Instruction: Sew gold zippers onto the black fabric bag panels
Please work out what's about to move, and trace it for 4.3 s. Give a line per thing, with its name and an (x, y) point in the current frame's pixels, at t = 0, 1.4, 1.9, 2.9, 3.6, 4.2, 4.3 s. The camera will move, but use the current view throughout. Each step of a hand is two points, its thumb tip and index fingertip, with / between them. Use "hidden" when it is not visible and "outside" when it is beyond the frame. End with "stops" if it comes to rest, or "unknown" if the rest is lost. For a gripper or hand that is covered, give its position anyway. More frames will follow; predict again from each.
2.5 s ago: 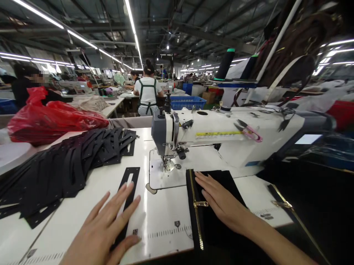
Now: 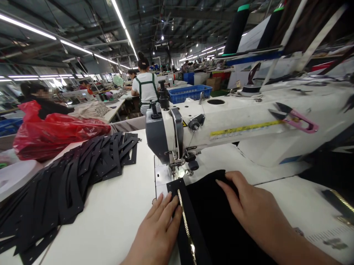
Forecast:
black fabric panel with gold zipper: (216, 225) (216, 209) (217, 213) (218, 215) (208, 191) (207, 185) (207, 185)
black slotted zipper frame strip: (185, 227) (177, 217) (180, 218) (180, 219) (184, 205) (185, 201) (185, 201)
left hand: (172, 221)/(184, 208) (177, 226)/(183, 207) (178, 223)/(181, 206) (175, 220)/(183, 204) (173, 190)/(180, 184) stops
right hand: (223, 181)/(225, 183) (187, 218)/(175, 198) (197, 212)/(182, 195) (198, 219)/(181, 197) (194, 197)/(175, 178) (193, 196)/(175, 181) (192, 196)/(175, 182)

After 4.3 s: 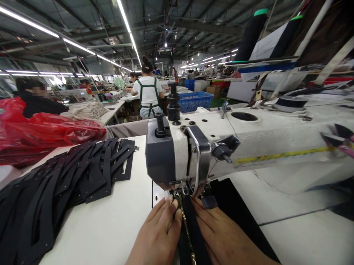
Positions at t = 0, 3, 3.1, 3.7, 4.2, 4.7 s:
black fabric panel with gold zipper: (221, 221) (223, 215) (223, 212) (218, 208) (212, 209) (212, 210)
black slotted zipper frame strip: (188, 232) (188, 221) (187, 219) (176, 211) (177, 209) (189, 221)
left hand: (176, 222)/(184, 213) (178, 208)/(180, 206) (179, 207)/(181, 207) (175, 218)/(183, 211) (163, 232)/(179, 218) (180, 227)/(189, 219)

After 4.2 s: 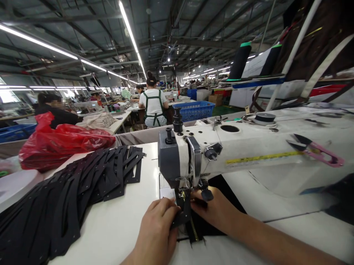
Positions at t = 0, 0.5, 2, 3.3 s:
black fabric panel with gold zipper: (213, 206) (213, 208) (214, 191) (213, 187)
black slotted zipper frame strip: (183, 206) (193, 217) (188, 199) (187, 196)
left hand: (171, 225)/(184, 213) (186, 221)/(193, 215) (180, 208)/(186, 208) (180, 200)/(181, 204)
right hand: (192, 202)/(189, 207) (192, 194)/(193, 202) (197, 204)/(183, 209) (197, 198)/(184, 202)

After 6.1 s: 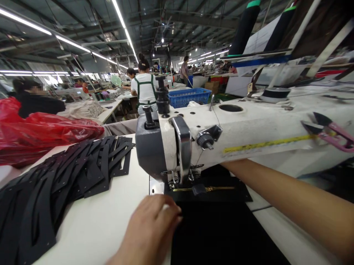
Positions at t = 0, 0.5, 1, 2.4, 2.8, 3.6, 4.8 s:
black fabric panel with gold zipper: (221, 228) (226, 234) (220, 219) (219, 222) (219, 218) (197, 253) (233, 248)
black slotted zipper frame strip: (207, 190) (204, 178) (206, 180) (207, 179) (207, 177) (181, 217) (185, 238)
left hand: (182, 216)/(187, 215) (166, 193)/(171, 196) (170, 200)/(175, 198) (172, 193)/(172, 198) (171, 191)/(171, 197) (180, 260)/(187, 231) (171, 237)/(174, 252)

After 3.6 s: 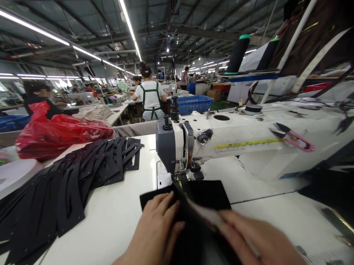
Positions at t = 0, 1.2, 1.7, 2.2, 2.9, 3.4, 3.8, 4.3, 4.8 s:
black fabric panel with gold zipper: (196, 217) (222, 214) (213, 207) (213, 207) (208, 207) (211, 207) (209, 205) (211, 209) (214, 211)
black slotted zipper frame strip: (185, 195) (188, 209) (187, 210) (187, 210) (187, 212) (189, 214) (188, 211) (188, 219) (188, 216)
left hand: (184, 227)/(189, 208) (178, 207)/(180, 219) (177, 204)/(183, 203) (175, 205)/(181, 203) (172, 205)/(181, 188) (173, 203)/(182, 191) (173, 202)/(182, 188) (176, 212)/(184, 209) (177, 229)/(188, 213)

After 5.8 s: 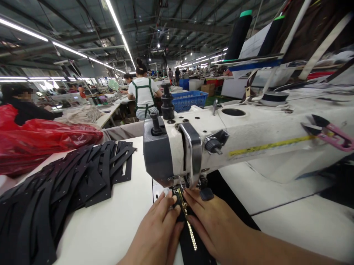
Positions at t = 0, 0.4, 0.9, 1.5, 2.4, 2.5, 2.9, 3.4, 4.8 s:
black fabric panel with gold zipper: (216, 212) (211, 205) (209, 203) (217, 203) (211, 190) (210, 189) (209, 183) (211, 183) (237, 211)
black slotted zipper frame strip: (188, 225) (189, 216) (188, 217) (185, 209) (181, 200) (180, 197) (179, 194) (179, 193) (180, 216)
left hand: (175, 222)/(185, 210) (175, 212)/(182, 209) (176, 217)/(182, 206) (179, 228)/(185, 221) (175, 218)/(182, 214) (174, 214)/(181, 211) (175, 200)/(180, 203) (175, 199)/(178, 202) (171, 215)/(173, 242)
right hand: (194, 213)/(179, 195) (189, 195)/(182, 189) (189, 186)/(188, 188) (197, 239)/(183, 222) (195, 211)/(184, 203) (194, 206)/(183, 201) (185, 196)/(171, 198) (184, 195)/(173, 196) unknown

